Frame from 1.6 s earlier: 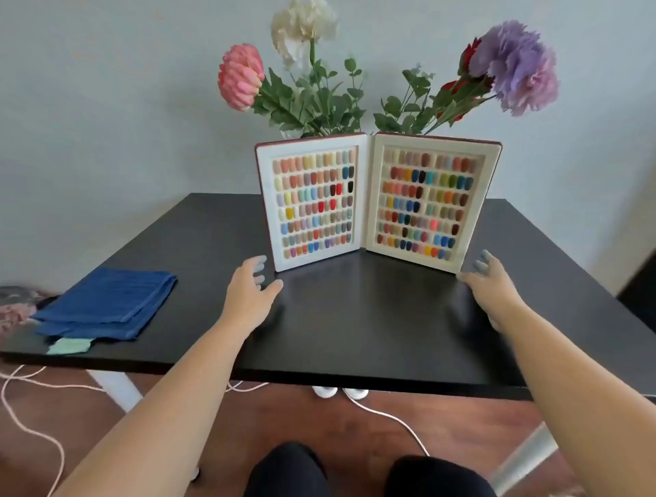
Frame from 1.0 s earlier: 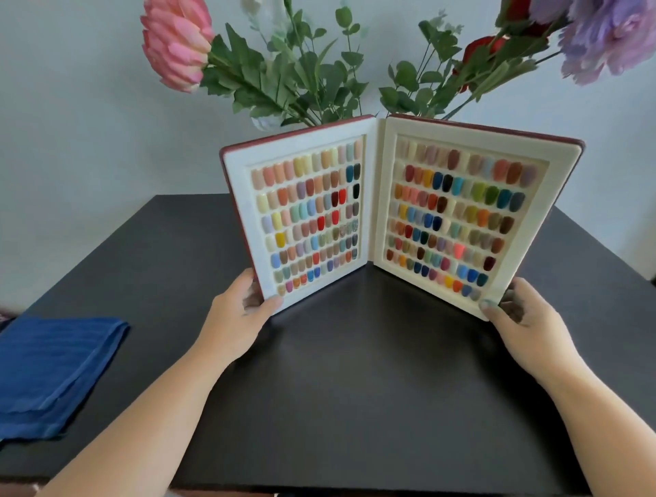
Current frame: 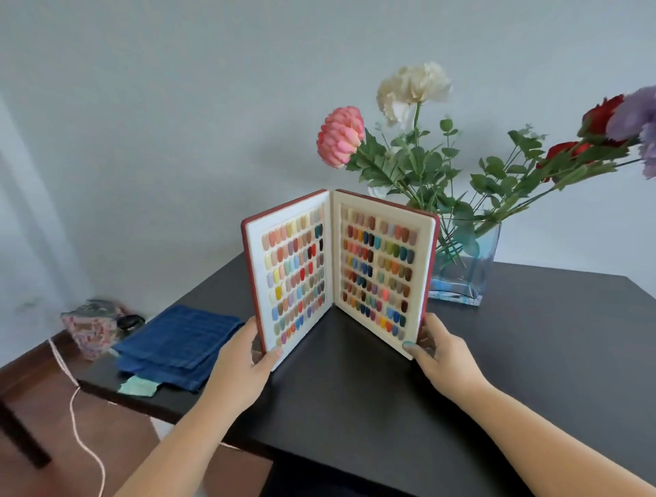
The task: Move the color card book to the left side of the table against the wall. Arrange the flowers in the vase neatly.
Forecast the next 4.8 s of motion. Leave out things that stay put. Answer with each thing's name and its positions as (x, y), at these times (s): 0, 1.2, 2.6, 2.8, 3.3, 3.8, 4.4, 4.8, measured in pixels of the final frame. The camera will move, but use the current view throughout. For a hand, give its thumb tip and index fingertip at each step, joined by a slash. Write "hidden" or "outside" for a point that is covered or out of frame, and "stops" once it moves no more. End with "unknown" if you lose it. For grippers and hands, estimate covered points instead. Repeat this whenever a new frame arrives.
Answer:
nail color card book: (334, 268) (307, 223) (322, 208) stops
bunch of artificial flowers: (466, 164) (466, 164) (466, 164) (466, 164) (466, 164) (466, 164) (466, 164) (464, 177)
left hand: (281, 348)/(270, 309) (284, 281)/(271, 259) (271, 254)/(264, 249) (272, 251)/(264, 246) (271, 249)/(264, 245) (297, 265)/(273, 244) (398, 224)/(386, 207) (417, 197)/(406, 191)
right hand: (403, 348)/(407, 320) (345, 276)/(350, 258) (380, 254)/(383, 239) (381, 253)/(385, 238) (382, 250)/(389, 237) (362, 263)/(358, 258) (485, 280)/(473, 272) (518, 227)/(526, 220)

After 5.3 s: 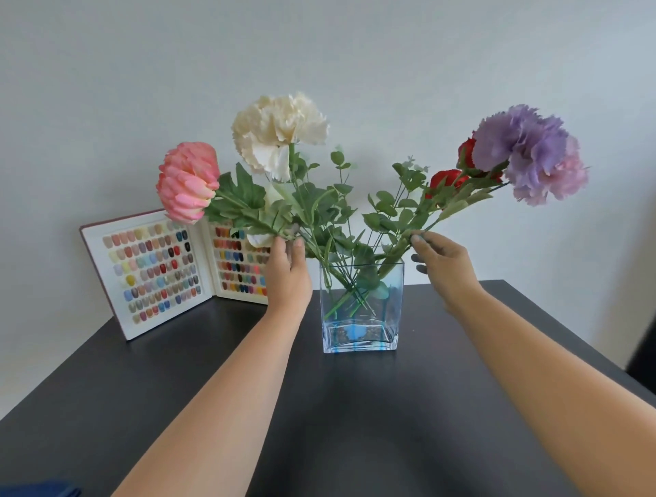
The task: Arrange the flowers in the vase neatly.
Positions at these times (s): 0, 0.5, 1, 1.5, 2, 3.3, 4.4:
bunch of artificial flowers: (354, 205) (354, 205) (360, 174) (354, 183) (350, 183) (359, 183) (360, 181)
left hand: (297, 238)/(300, 239) (318, 247)/(293, 246) (326, 220)/(310, 204) (326, 235)/(316, 241) (316, 224)/(307, 243) (384, 233)/(372, 235) (371, 222)/(369, 208)
right hand: (415, 237)/(407, 235) (419, 222)/(432, 220) (395, 208)/(386, 197) (377, 224)/(370, 230) (393, 220)/(391, 231) (377, 196)/(377, 199) (397, 225)/(393, 224)

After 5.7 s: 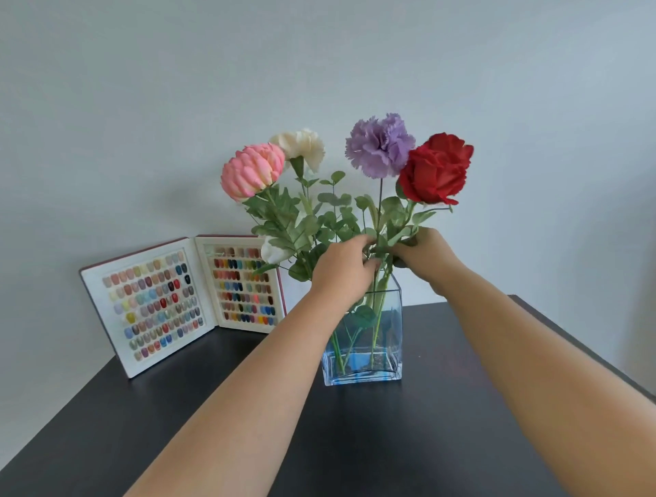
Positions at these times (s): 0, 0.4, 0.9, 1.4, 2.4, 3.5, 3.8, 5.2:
bunch of artificial flowers: (346, 205) (346, 208) (356, 215) (354, 216) (357, 213) (362, 207) (360, 209) (374, 209)
left hand: (378, 253)/(373, 233) (319, 301)/(317, 296) (322, 287)/(309, 278) (326, 276)/(310, 272) (295, 287)/(298, 282) (307, 259)/(307, 270) (326, 282)/(319, 277) (329, 279)/(321, 262)
right hand: (388, 246)/(389, 247) (399, 245)/(401, 262) (403, 267)/(395, 270) (385, 260)/(396, 272) (402, 270)/(411, 251) (395, 269)/(395, 263) (395, 271)/(394, 263) (401, 259)/(400, 274)

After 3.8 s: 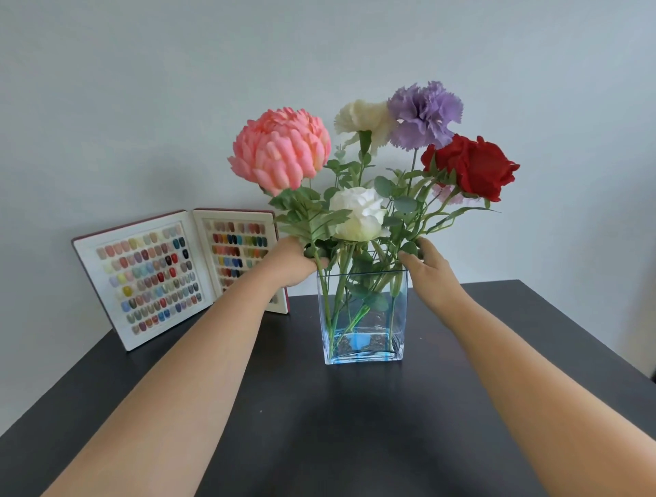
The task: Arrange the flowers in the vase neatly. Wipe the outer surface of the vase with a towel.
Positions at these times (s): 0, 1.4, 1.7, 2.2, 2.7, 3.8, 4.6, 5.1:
bunch of artificial flowers: (369, 184) (384, 184) (383, 184) (382, 184) (369, 175) (373, 183) (359, 191) (359, 191)
left hand: (330, 260)/(323, 255) (334, 257)/(325, 240) (305, 249)/(309, 226) (354, 261)/(323, 240) (332, 230)/(322, 247) (352, 270)/(340, 265) (251, 341)/(252, 339) outside/(41, 462)
right hand: (403, 251)/(401, 243) (409, 239)/(407, 255) (415, 251)/(402, 256) (411, 243)/(407, 260) (396, 232)/(398, 246) (407, 258)/(417, 238) (329, 349)/(315, 338) (143, 479)/(122, 464)

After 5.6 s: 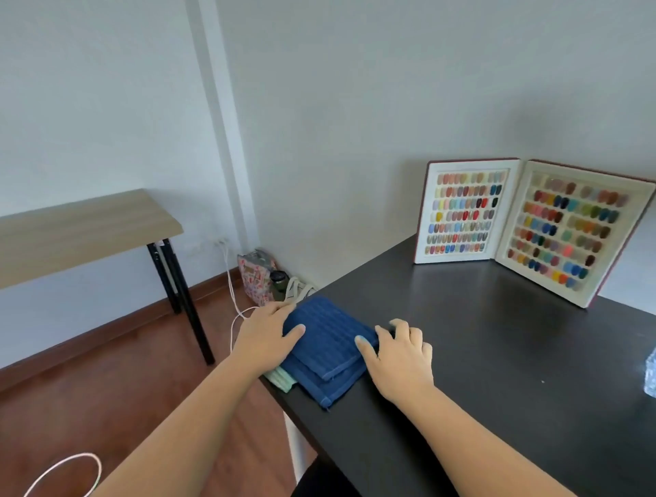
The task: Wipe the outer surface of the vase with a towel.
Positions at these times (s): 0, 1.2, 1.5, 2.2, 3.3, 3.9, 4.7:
blue towel: (325, 348) (491, 368) (604, 388) outside outside outside outside
left hand: (302, 323)/(294, 302) (465, 303)/(468, 284) (609, 308)/(621, 289) outside outside outside outside
right hand: (362, 334)/(379, 322) (560, 399)/(554, 342) outside outside outside outside outside

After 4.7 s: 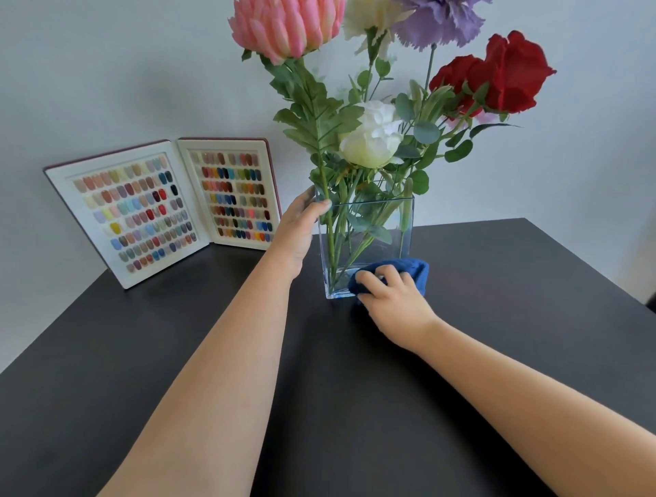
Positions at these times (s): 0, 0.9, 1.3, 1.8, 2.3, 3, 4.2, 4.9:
blue towel: (395, 275) (412, 270) (359, 273) (409, 267) (409, 236) (409, 229) (382, 200) (382, 272)
right hand: (377, 310)/(370, 301) (401, 303)/(384, 294) (333, 305)/(327, 308) (398, 299)/(375, 293) (397, 259)/(384, 258) (399, 250)/(386, 251) (355, 210)/(339, 219) (365, 307)/(356, 309)

